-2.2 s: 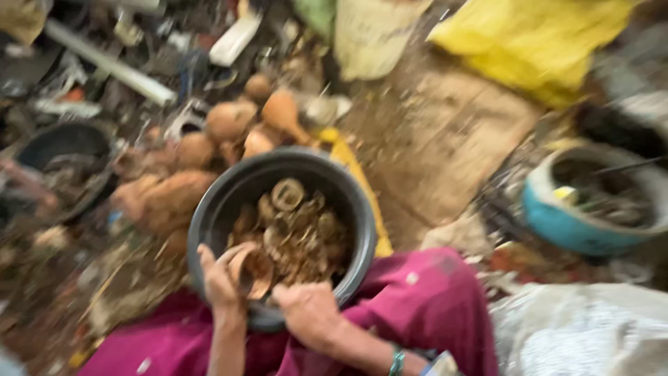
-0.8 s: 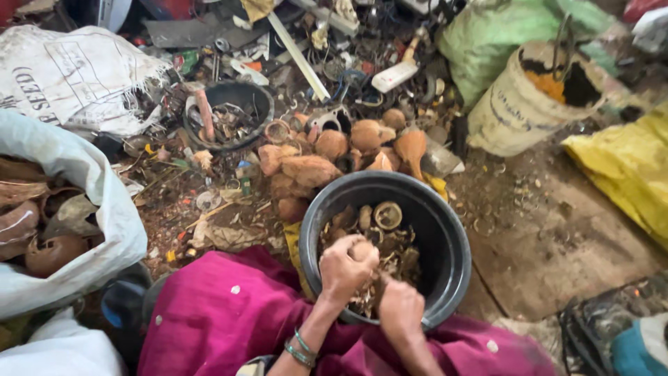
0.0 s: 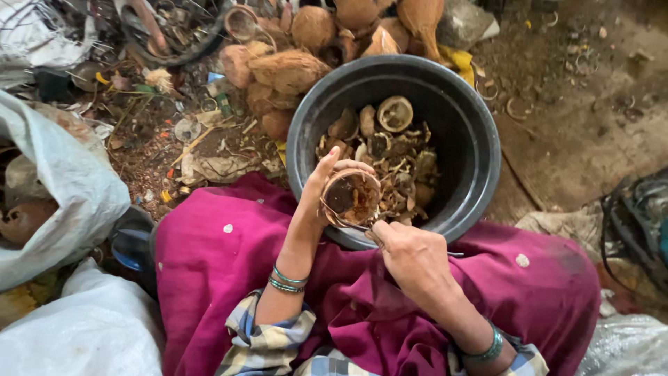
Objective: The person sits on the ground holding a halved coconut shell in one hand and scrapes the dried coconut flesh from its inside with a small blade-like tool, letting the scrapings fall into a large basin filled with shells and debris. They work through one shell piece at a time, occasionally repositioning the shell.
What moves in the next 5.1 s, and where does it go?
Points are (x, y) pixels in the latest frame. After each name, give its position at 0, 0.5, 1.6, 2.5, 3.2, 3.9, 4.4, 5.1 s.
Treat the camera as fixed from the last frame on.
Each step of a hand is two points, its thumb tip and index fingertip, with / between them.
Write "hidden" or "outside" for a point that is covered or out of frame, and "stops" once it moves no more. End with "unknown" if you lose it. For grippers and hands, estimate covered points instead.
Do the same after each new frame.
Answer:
halved coconut shell: (351, 196) (345, 187) (346, 210) (338, 182) (334, 180) (332, 193) (334, 192) (332, 178)
small metal scraping blade: (362, 228) (351, 222) (352, 236) (342, 214) (366, 197) (346, 227) (338, 221) (338, 208)
left hand: (335, 147)/(370, 169) (319, 138)/(357, 159) (325, 146)/(370, 183) (296, 138)/(346, 148) (294, 146)/(339, 147) (278, 148)/(341, 163) (287, 150)/(340, 162) (294, 145)/(333, 149)
right hand: (373, 238)/(382, 239) (367, 236)/(365, 232) (372, 248)/(369, 244) (362, 226)/(359, 222) (379, 211)/(379, 212) (359, 241)/(364, 242) (348, 234)/(357, 240) (355, 220)/(360, 225)

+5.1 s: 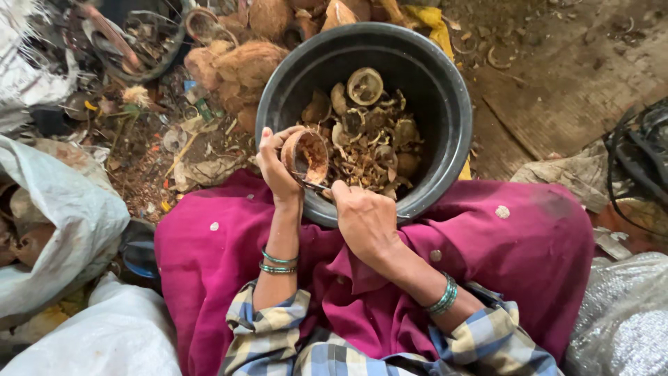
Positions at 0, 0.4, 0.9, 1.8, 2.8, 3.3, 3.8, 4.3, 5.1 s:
halved coconut shell: (306, 157) (306, 156) (305, 156) (305, 152) (303, 144) (302, 149) (286, 167) (298, 171) (297, 159)
small metal scraping blade: (316, 186) (320, 185) (328, 184) (325, 177) (327, 179) (328, 181) (309, 184) (315, 202) (311, 187)
left hand: (259, 129)/(301, 127) (266, 127)/(302, 127) (267, 128)/(304, 119) (267, 103)/(309, 111) (259, 90)/(310, 101) (254, 109)/(301, 109) (244, 129)/(285, 127) (253, 134)/(297, 137) (249, 132)/(291, 128)
right hand: (335, 195)/(342, 199) (338, 191)/(344, 195) (344, 192)/(344, 191) (349, 183)/(344, 174) (317, 173)/(325, 167) (346, 187)/(336, 182) (331, 195)/(335, 198) (333, 209)/(338, 210) (336, 199)/(334, 197)

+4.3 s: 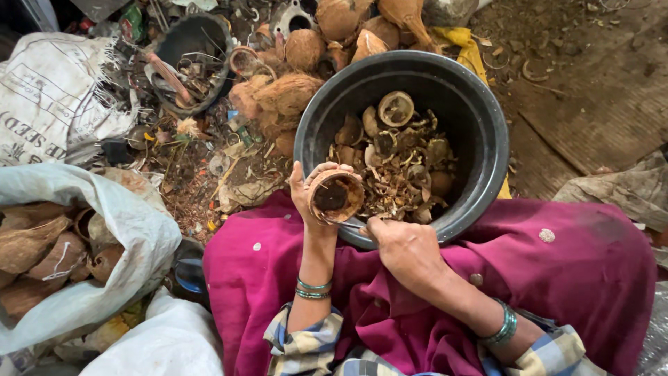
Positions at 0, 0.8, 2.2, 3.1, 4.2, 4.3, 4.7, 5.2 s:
small metal scraping blade: (354, 226) (349, 211) (357, 215) (358, 214) (353, 215) (353, 211) (361, 212) (371, 213)
left hand: (293, 161)/(334, 163) (289, 160)/(328, 154) (280, 163)/(329, 158) (281, 159)/(328, 159) (291, 164)/(338, 161) (290, 162)/(334, 159) (300, 156)/(340, 155) (316, 176)/(354, 173)
right hand: (372, 232)/(376, 233) (374, 222)/(372, 221) (376, 229)/(371, 222) (376, 221)/(382, 223) (375, 226)/(372, 223) (374, 222)/(371, 220) (382, 219)/(379, 216) (392, 224)/(391, 222)

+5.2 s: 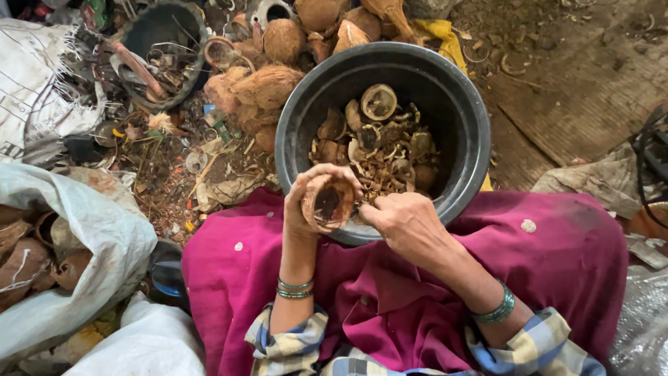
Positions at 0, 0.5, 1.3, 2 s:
halved coconut shell: (328, 202) (333, 183) (316, 192) (323, 197)
left hand: (297, 172)/(336, 168) (332, 168)/(341, 156) (275, 166)/(310, 162) (289, 169)/(324, 164)
right hand: (376, 220)/(374, 217) (380, 208)/(376, 208) (364, 213)/(364, 205) (370, 207)/(377, 208)

